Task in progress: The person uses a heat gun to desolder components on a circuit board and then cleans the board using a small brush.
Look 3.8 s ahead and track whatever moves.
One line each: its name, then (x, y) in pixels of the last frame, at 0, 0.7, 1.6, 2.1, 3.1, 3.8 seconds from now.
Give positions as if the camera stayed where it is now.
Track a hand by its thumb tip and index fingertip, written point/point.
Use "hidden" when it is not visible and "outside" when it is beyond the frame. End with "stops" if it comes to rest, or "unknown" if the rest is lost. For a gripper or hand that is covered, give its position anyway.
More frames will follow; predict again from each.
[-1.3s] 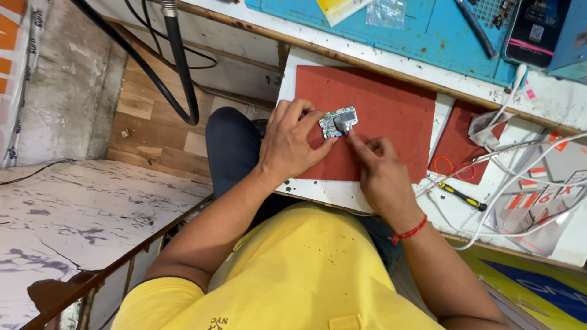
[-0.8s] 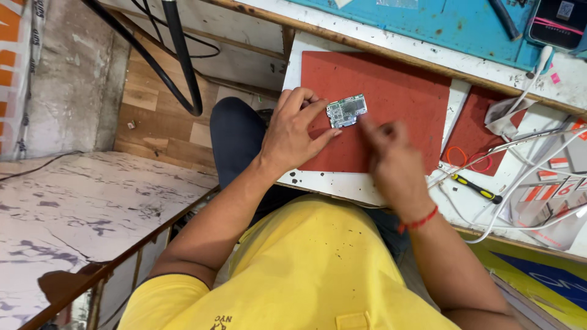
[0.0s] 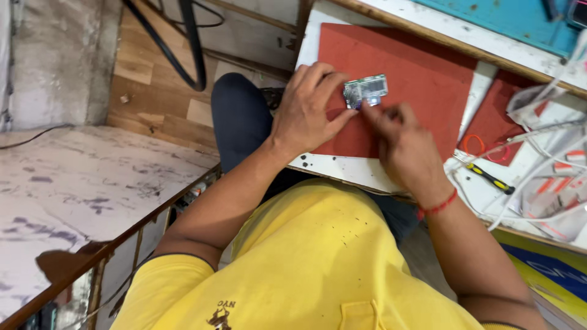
left hand: (353, 112)/(344, 75) (351, 109)/(350, 66) (349, 109)/(351, 70) (349, 108)/(351, 61) (357, 111)/(343, 83) (357, 113)/(349, 77)
right hand: (387, 137)/(364, 106) (388, 133)/(368, 103) (396, 128)/(375, 100) (385, 137)/(363, 107) (392, 143)/(374, 103) (395, 138)/(373, 108)

